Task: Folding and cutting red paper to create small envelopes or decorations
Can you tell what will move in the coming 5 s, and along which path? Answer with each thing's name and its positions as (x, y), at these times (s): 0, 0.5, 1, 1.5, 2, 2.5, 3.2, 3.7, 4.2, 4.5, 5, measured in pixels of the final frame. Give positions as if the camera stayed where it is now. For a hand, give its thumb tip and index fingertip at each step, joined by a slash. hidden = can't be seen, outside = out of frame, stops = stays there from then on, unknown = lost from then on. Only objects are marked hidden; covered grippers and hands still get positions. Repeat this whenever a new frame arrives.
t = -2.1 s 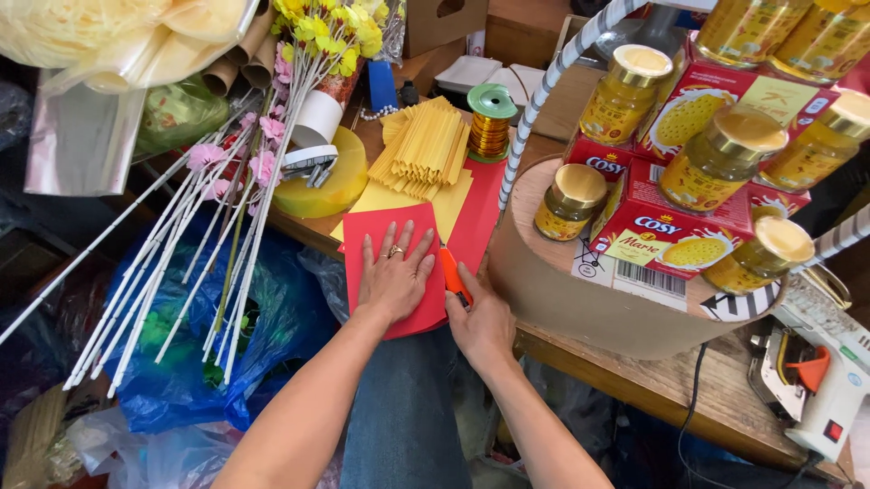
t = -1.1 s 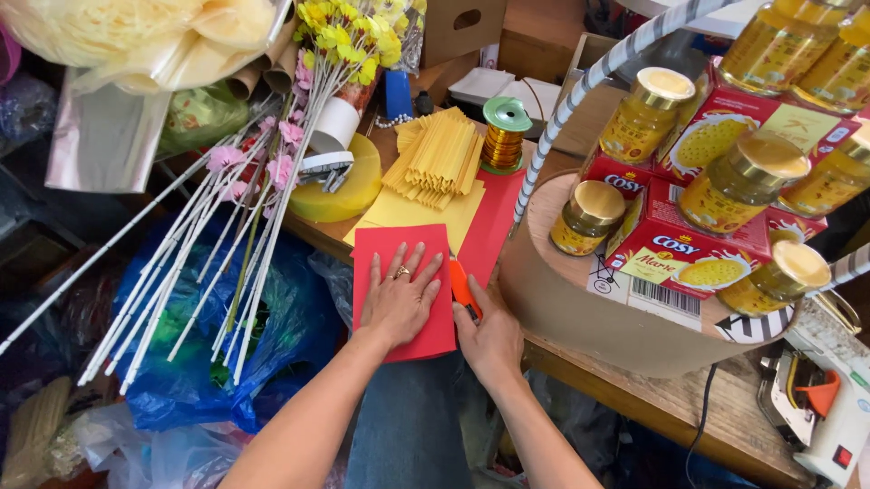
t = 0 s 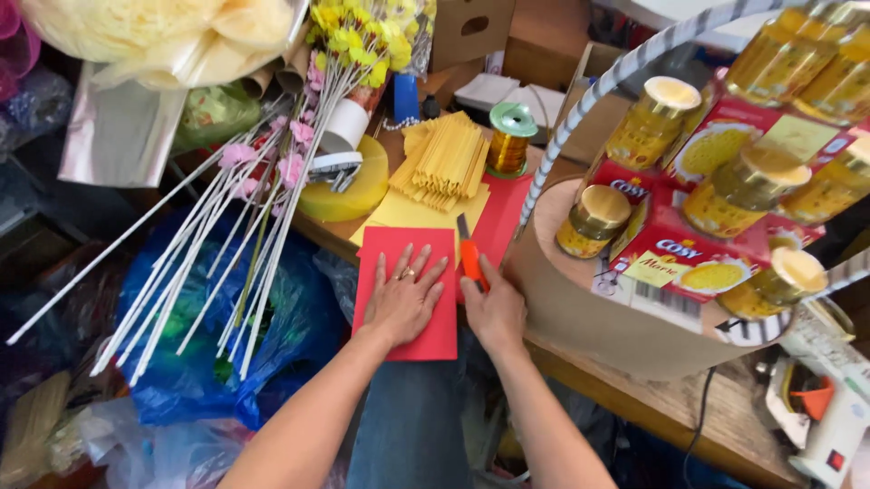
orange utility knife: (470, 257) (488, 242) (499, 238) stops
red paper sheet: (406, 293) (408, 294) (405, 297) (335, 336) (342, 336) (426, 292) (386, 336) (465, 372) (505, 459) stops
red paper sheet: hidden hidden hidden (413, 272) (432, 193) (441, 199) stops
left hand: (441, 287)/(448, 262) (381, 290)/(348, 279) (377, 307)/(373, 309) (310, 318)/(308, 350) (291, 332)/(278, 361) (385, 374)/(407, 343) (336, 345)/(385, 313) (458, 393)/(458, 377) (489, 457)/(512, 439) (493, 459)/(520, 443) (493, 448)/(512, 463)
right hand: (467, 278)/(483, 258) (457, 283)/(478, 253) (421, 279)/(442, 248) (456, 269)/(466, 266) (435, 203)/(492, 201) (480, 282)/(477, 258) (429, 383)/(404, 336) (487, 387)/(486, 340) (525, 420)/(513, 378) (529, 412)/(513, 379) (531, 406)/(516, 385)

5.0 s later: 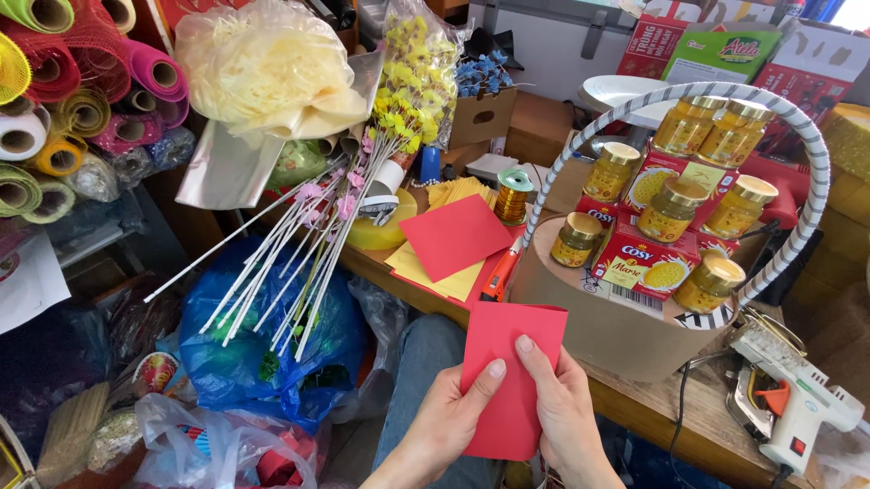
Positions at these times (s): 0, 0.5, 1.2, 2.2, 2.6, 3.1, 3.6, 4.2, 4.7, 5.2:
orange utility knife: (502, 270) (502, 270) (502, 270) (502, 270) (502, 270) (502, 270) (502, 270) (502, 270) (502, 264) (510, 337)
red paper sheet: (511, 380) (514, 382) (515, 384) (498, 380) (490, 446) (464, 402) (464, 409) (455, 314) (411, 283) (432, 274)
left hand: (498, 365)/(512, 385) (502, 369)/(514, 396) (501, 369)/(503, 407) (475, 352)/(504, 367) (507, 408)/(500, 389) (472, 362)/(464, 363) (486, 381)/(480, 377) (412, 314)/(425, 302) (401, 279)/(390, 272) (431, 272)/(397, 257)
right hand: (525, 342)/(515, 336) (526, 340)/(514, 339) (525, 340)/(512, 341) (534, 376)/(531, 376) (497, 414)/(521, 428) (532, 433)/(543, 439) (494, 393)/(498, 399) (491, 323)/(486, 327) (472, 286)/(483, 280) (502, 369)/(506, 343)

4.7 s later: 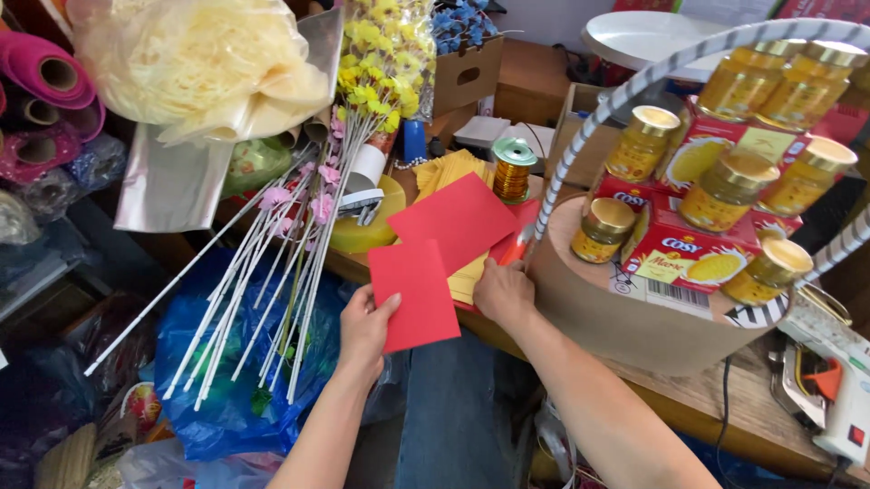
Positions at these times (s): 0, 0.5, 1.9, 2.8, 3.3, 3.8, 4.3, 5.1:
orange utility knife: (511, 253) (535, 347) (511, 372) (515, 365) (502, 341) (508, 344) (506, 336) (513, 321)
red paper sheet: (413, 295) (435, 277) (440, 282) stops
left hand: (401, 293)/(387, 283) (434, 275)/(392, 261) (460, 264)/(448, 246) stops
right hand: (481, 282)/(492, 272) (531, 392)/(530, 355) (516, 397)/(505, 366) (518, 387)/(506, 361) (501, 359)/(500, 325) (511, 363)/(509, 332) (508, 353)/(505, 325) (516, 342)/(519, 319)

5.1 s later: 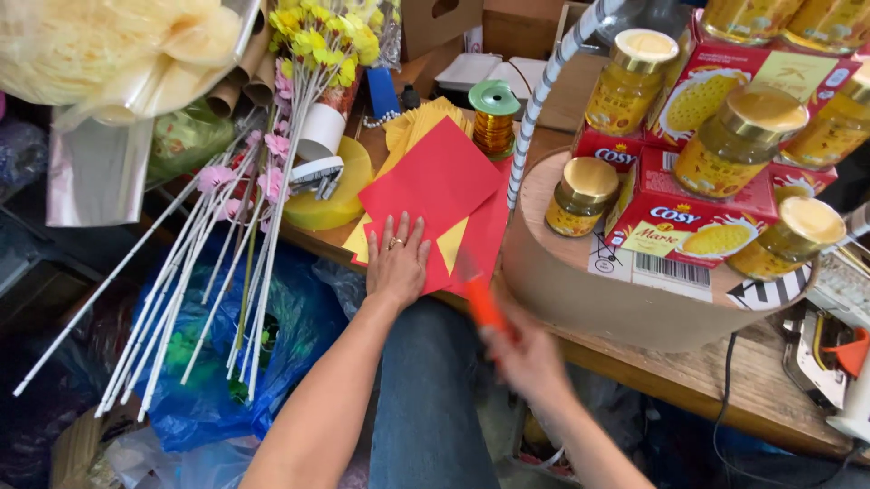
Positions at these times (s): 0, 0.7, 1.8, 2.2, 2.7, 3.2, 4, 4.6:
orange utility knife: (483, 304) (501, 334) (481, 389) (495, 370) (482, 346) (482, 338) (477, 327) (473, 307)
red paper sheet: (408, 261) (410, 264) (411, 267) (418, 273) (421, 273) stops
left hand: (428, 243)/(420, 219) (396, 279)/(354, 289) (385, 294)/(384, 302) (386, 298)/(387, 305) (412, 304)/(383, 305) (447, 238)/(442, 215) stops
right hand: (487, 327)/(494, 299) (506, 356)/(507, 317) (492, 413)/(483, 366) (502, 390)/(497, 349) (485, 364)/(485, 326) (484, 356)/(485, 320) (478, 345)/(484, 311) (475, 324)/(485, 294)

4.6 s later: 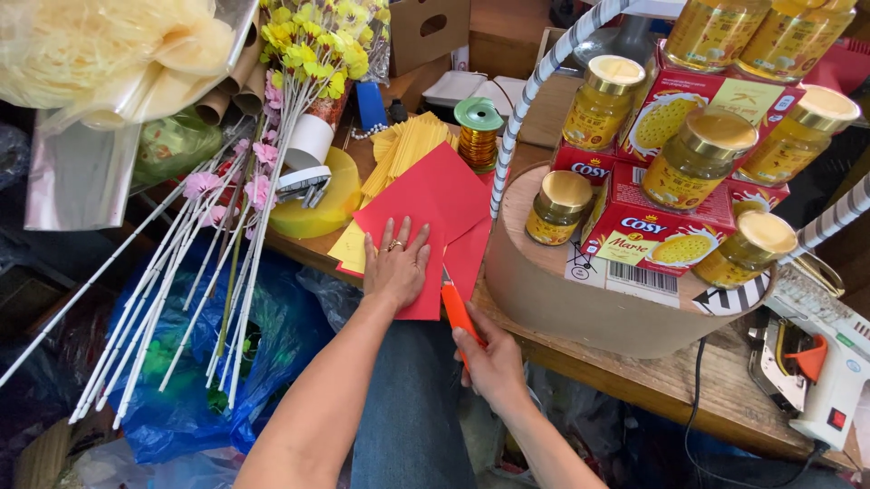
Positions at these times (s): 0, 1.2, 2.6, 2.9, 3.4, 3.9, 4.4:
orange utility knife: (455, 311) (452, 281) (413, 236) stops
red paper sheet: (409, 276) (409, 276) (369, 303) (389, 326) (348, 317) (317, 339) (412, 367)
small red paper piece: hidden hidden hidden hidden hidden (384, 257) (427, 168)
left hand: (428, 248)/(427, 225) (426, 248)/(427, 229) (353, 312)/(353, 300) (368, 305)/(369, 298) (324, 302)/(327, 294) (289, 323)/(296, 313) (396, 344)/(401, 330)
right hand: (458, 330)/(468, 301) (449, 300)/(459, 280) (407, 293)/(404, 298) (433, 309)/(440, 327) (491, 358)/(500, 422) (409, 277)/(416, 288) (442, 351)/(450, 361)

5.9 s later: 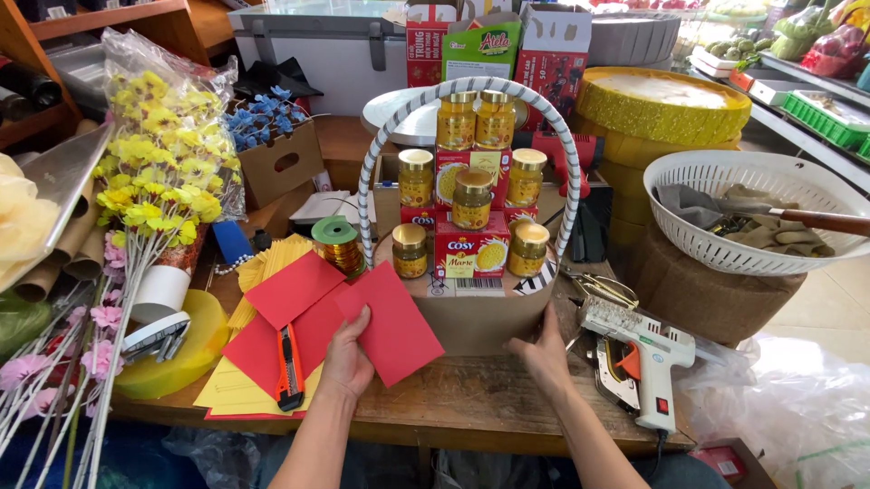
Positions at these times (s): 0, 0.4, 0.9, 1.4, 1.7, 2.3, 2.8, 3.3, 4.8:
red paper sheet: (389, 322) (417, 364) (462, 400) (461, 401) (462, 404) (469, 374) stops
left hand: (368, 306)/(368, 298) (405, 365)/(412, 353) (452, 458)/(451, 426) (452, 450)/(449, 442) (452, 454)/(449, 452) (458, 429)/(456, 426) (456, 421)/(454, 419) (451, 412)/(443, 408) (492, 487)/(476, 413)
right hand: (498, 344)/(549, 294) (521, 358)/(524, 327) (495, 444)/(485, 425) (483, 455)/(477, 441) (486, 454)/(482, 448) (485, 424)/(483, 421) (481, 420)/(486, 416) (482, 407)/(490, 405) (483, 446)/(482, 409)

